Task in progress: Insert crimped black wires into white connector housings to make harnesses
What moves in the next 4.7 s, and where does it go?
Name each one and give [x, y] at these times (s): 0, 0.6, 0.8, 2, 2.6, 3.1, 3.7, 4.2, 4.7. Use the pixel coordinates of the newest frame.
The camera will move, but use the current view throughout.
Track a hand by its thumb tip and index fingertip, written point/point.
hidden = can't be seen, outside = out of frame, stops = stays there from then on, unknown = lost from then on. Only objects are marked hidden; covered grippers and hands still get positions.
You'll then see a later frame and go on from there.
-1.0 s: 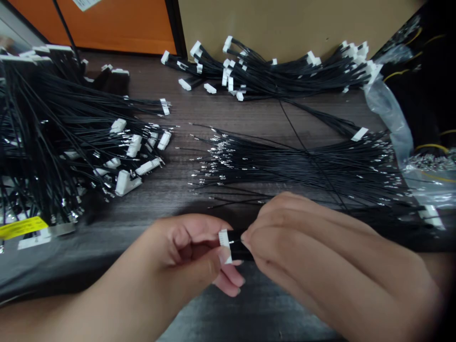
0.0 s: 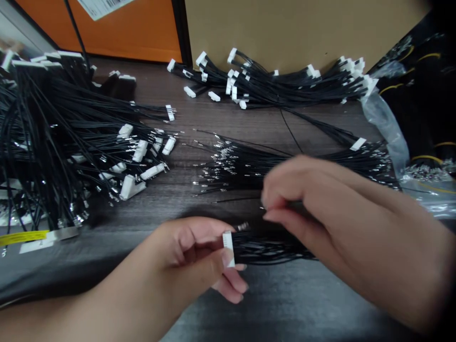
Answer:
black wire harness with white connector: [256, 247] [246, 248] [245, 249] [288, 242] [291, 243] [258, 243] [249, 241] [245, 241] [248, 244]
single crimped black wire: hidden hidden hidden hidden [248, 167] [250, 200] [253, 248] [245, 251] [253, 249]
left hand: [243, 252]/[238, 265] [268, 274]/[246, 264] [268, 278]/[247, 268] [244, 256]/[237, 269] [251, 264]/[238, 272] [254, 252]/[240, 246] [249, 246]/[245, 241] [271, 250]/[248, 249] [248, 249]/[243, 247]

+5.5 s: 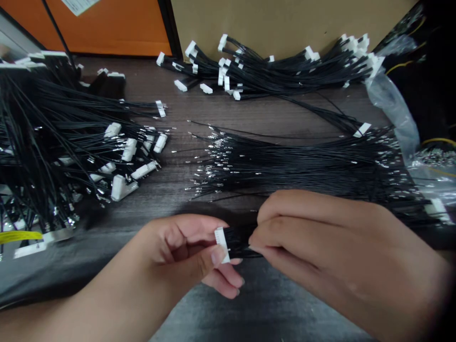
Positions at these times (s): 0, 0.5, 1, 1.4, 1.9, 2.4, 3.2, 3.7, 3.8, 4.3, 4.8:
black wire harness with white connector: [239, 242] [258, 244] [258, 238] [240, 242] [238, 243] [239, 243] [260, 251] [239, 247] [237, 245] stops
single crimped black wire: hidden hidden [258, 188] [249, 247] [246, 242] [246, 243] hidden hidden hidden hidden hidden
single crimped black wire: hidden hidden hidden hidden hidden hidden [270, 224] [243, 260] [242, 257] [244, 242] [241, 246]
left hand: [242, 244]/[237, 238] [244, 257]/[244, 262] [247, 248]/[239, 260] [249, 252]/[238, 260] [238, 244]/[240, 247] [239, 245]/[242, 255] [238, 254]/[234, 264] [245, 257]/[238, 260] [245, 253]/[237, 258] [241, 245]/[240, 248] [255, 256]/[243, 262]
right hand: [270, 233]/[269, 274] [236, 198]/[232, 200] [274, 175]/[271, 193] [267, 230]/[271, 261] [266, 220]/[266, 252] [266, 227]/[266, 262] [289, 216]/[283, 235] [247, 250]/[248, 267] [231, 251]/[232, 256] [267, 234]/[259, 264] [269, 246]/[270, 285]

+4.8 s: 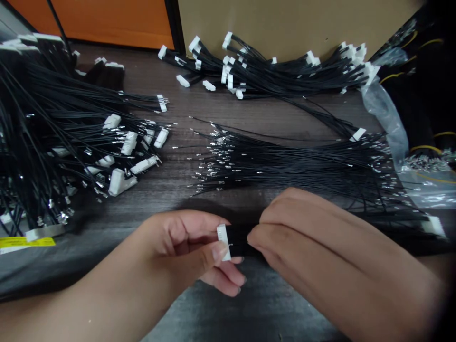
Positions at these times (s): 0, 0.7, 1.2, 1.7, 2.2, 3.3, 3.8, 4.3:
black wire harness with white connector: [239, 240] [278, 239] [282, 237] [244, 242] [244, 244] [241, 245] [242, 243] [237, 247]
single crimped black wire: hidden hidden [258, 177] [248, 242] [247, 245] [246, 245] [247, 245] hidden
left hand: [259, 253]/[246, 259] [246, 248]/[244, 257] [266, 262]/[246, 268] [263, 254]/[245, 258] [260, 259]/[248, 261] [249, 257]/[243, 264] [260, 256]/[244, 262] [261, 258]/[250, 268]
right hand: [272, 244]/[271, 282] [258, 182]/[252, 181] [267, 176]/[265, 188] [277, 231]/[285, 274] [269, 264]/[297, 289] [273, 238]/[313, 286] [272, 235]/[313, 284] unknown

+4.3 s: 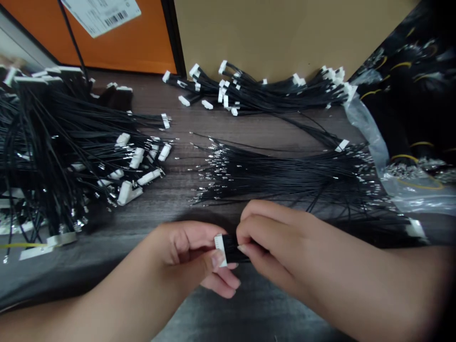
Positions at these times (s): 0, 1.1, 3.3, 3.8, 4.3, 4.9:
black wire harness with white connector: [232, 250] outside hidden hidden hidden hidden
bundle of loose crimped black wires: [286, 176] [286, 176] [294, 199] [298, 202] [305, 205] [283, 211]
left hand: [253, 259]/[245, 269] [233, 294]/[247, 233] [282, 210]/[281, 200] [296, 226]/[284, 207] [328, 258]/[297, 184] [209, 211]/[207, 169]

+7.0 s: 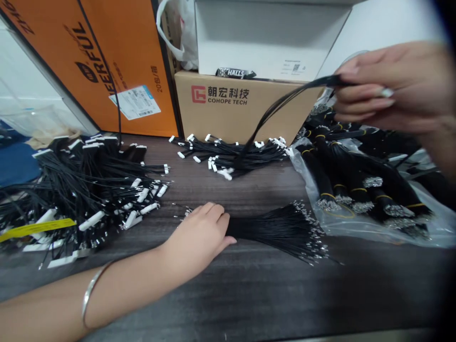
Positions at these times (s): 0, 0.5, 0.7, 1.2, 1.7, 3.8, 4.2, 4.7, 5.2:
partly filled black wire harness with white connector: [289, 98] [286, 242] [268, 281] [254, 265] [226, 263] [210, 238] [211, 243] [204, 246] [204, 246]
single crimped black wire: hidden hidden hidden hidden hidden [234, 246] [227, 243] [211, 247] [209, 247]
left hand: [234, 234]/[228, 226] [183, 233]/[205, 220] [206, 289]/[202, 270] [237, 273]/[223, 269] [215, 278]/[206, 269] [209, 238]/[204, 236] [205, 242]/[202, 238] stops

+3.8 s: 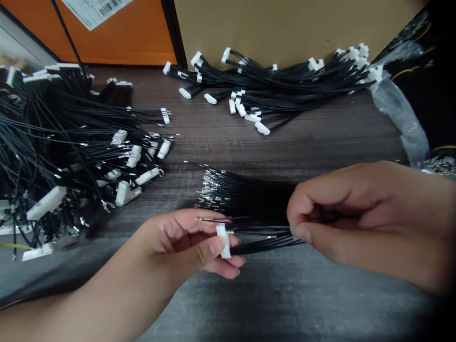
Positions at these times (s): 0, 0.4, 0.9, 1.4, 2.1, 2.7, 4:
partly filled black wire harness with white connector: [260, 239] [257, 241] [243, 243] [242, 244] [243, 244] [242, 244] [292, 235]
single crimped black wire: [286, 235] [275, 229] [248, 235] [245, 234] [245, 234] hidden hidden
left hand: [261, 242]/[240, 226] [244, 239]/[235, 226] [240, 240]/[234, 225] [243, 242]/[236, 228] [243, 244]/[236, 231] [249, 242]/[243, 236] [247, 243]/[238, 232]
right hand: [284, 230]/[307, 248] [282, 228]/[293, 249] [264, 230]/[265, 253] [260, 226]/[261, 250] [255, 230]/[261, 256] [243, 222]/[249, 232] [258, 186]/[260, 194]

